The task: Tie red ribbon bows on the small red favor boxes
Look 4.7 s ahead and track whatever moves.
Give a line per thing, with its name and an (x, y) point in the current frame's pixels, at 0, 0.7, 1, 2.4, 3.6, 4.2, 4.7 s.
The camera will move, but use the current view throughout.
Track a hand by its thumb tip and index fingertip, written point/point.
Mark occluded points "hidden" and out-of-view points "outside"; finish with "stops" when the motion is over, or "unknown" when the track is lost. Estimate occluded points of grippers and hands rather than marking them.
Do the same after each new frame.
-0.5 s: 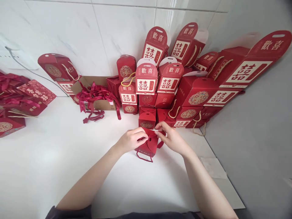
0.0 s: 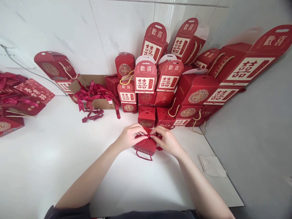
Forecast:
small red favor box: (146, 142) (145, 141) (145, 142) (145, 144) (142, 154) (146, 151) (146, 151)
red satin ribbon: (149, 136) (147, 138) (147, 138) (145, 142) (145, 146) (147, 141) (146, 143)
left hand: (146, 137)/(147, 136) (140, 134)/(138, 132) (140, 135)/(132, 142) (127, 148)/(126, 147) (140, 142)/(140, 146) (146, 146)/(147, 144) (147, 144)/(145, 149)
right hand: (153, 135)/(151, 137) (158, 137)/(159, 139) (160, 128)/(161, 143) (158, 142)/(160, 145) (157, 143)/(154, 147) (150, 142)/(149, 142) (148, 142)/(150, 138)

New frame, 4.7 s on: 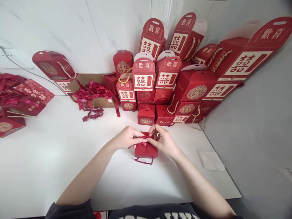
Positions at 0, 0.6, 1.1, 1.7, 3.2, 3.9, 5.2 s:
small red favor box: (146, 147) (147, 146) (147, 146) (149, 145) (141, 144) stops
red satin ribbon: (145, 140) (147, 136) (145, 144) (146, 146) (145, 141) (139, 140) (142, 138)
left hand: (147, 141)/(145, 145) (137, 141)/(134, 140) (132, 151)/(129, 152) (145, 156)/(132, 158) (142, 137)/(142, 141) (143, 144)/(145, 140) (145, 134)/(143, 139)
right hand: (147, 139)/(150, 135) (162, 135)/(160, 138) (154, 143)/(158, 146) (152, 140)/(153, 144) (156, 140)/(158, 144) (145, 138)/(138, 138) (147, 132)/(145, 135)

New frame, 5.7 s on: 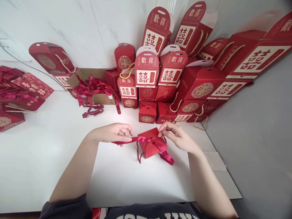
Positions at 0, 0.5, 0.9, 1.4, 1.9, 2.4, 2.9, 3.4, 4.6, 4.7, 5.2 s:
small red favor box: (151, 143) (148, 142) (144, 142) (146, 140) (145, 142) (146, 142) (143, 143) stops
red satin ribbon: (150, 140) (147, 139) (144, 137) (146, 137) (146, 141) (147, 140) (147, 140) (146, 138) (141, 137) stops
left hand: (133, 140)/(133, 137) (138, 139)/(130, 144) (139, 129)/(134, 134) (139, 135)/(132, 137) (140, 138)/(132, 142) (136, 138)/(132, 143) (141, 138)/(142, 142) (142, 137)/(144, 137) (145, 139)/(141, 136) (145, 137)/(141, 137) (145, 132)/(140, 136)
right hand: (162, 131)/(160, 134) (160, 138)/(160, 140) (154, 140)/(154, 137) (155, 134)/(163, 142) (154, 142)/(157, 146) (158, 141)/(160, 144) (155, 139)/(157, 143) (155, 141)/(153, 142) (145, 133)/(144, 135) (145, 133)/(144, 135) (144, 137)/(145, 136)

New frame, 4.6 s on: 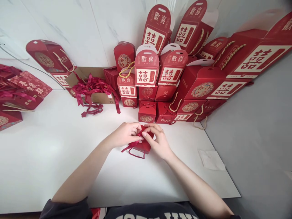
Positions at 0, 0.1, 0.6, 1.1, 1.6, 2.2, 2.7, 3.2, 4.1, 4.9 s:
left hand: (145, 139)/(140, 136) (145, 137)/(141, 137) (145, 131)/(140, 135) (144, 132)/(139, 137) (144, 131)/(139, 136) (145, 131)/(140, 135) (142, 138)/(144, 136) (142, 132)/(142, 134) (140, 134)/(137, 138) (136, 137)/(130, 142)
right hand: (144, 132)/(144, 135) (144, 133)/(143, 134) (143, 136)/(144, 135) (147, 132)/(145, 134) (148, 133)/(145, 134) (147, 138)/(142, 140) (147, 137)/(146, 136) (148, 132)/(146, 133) (147, 136)/(145, 136) (154, 134)/(153, 135)

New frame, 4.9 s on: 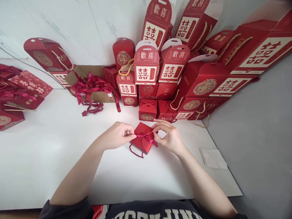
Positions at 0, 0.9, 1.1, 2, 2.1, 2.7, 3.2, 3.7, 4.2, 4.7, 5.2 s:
red satin ribbon: (144, 136) (141, 138) (140, 137) (141, 137) (141, 137) (143, 135) (144, 138) (140, 132) stops
left hand: (136, 136)/(130, 141) (127, 144)/(134, 150) (134, 137)/(136, 133) (134, 132)/(142, 131) (135, 132)/(143, 131) (137, 133)/(136, 136) (142, 138)/(137, 141) (138, 135)/(131, 133) (137, 137)/(131, 138) (136, 130)/(127, 137) (135, 129)/(127, 136)
right hand: (155, 133)/(153, 134) (152, 135)/(148, 135) (149, 134)/(148, 136) (147, 134)/(149, 139) (146, 135)/(150, 139) (148, 129)/(151, 135) (148, 129)/(153, 136) (147, 128)/(150, 132) (146, 130)/(148, 136) (146, 129)/(149, 135) (148, 129)/(151, 133)

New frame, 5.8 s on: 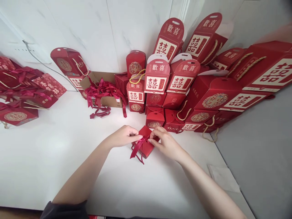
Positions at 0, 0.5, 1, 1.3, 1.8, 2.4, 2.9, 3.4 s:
red satin ribbon: (143, 141) (144, 140) (148, 141) (149, 142) (148, 143) (148, 139) (146, 141) (146, 141)
left hand: (143, 137)/(133, 142) (145, 136)/(132, 140) (145, 147)/(134, 142) (145, 148)/(136, 143) (145, 150)/(134, 142) (140, 140)/(136, 133) (137, 147)/(130, 147) (132, 153)/(124, 151)
right hand: (150, 139)/(152, 141) (154, 138)/(154, 138) (171, 147)/(171, 146) (158, 140)/(158, 141) (153, 139)/(162, 144) (153, 133)/(160, 140) (153, 137)/(158, 144) (154, 134)/(156, 142)

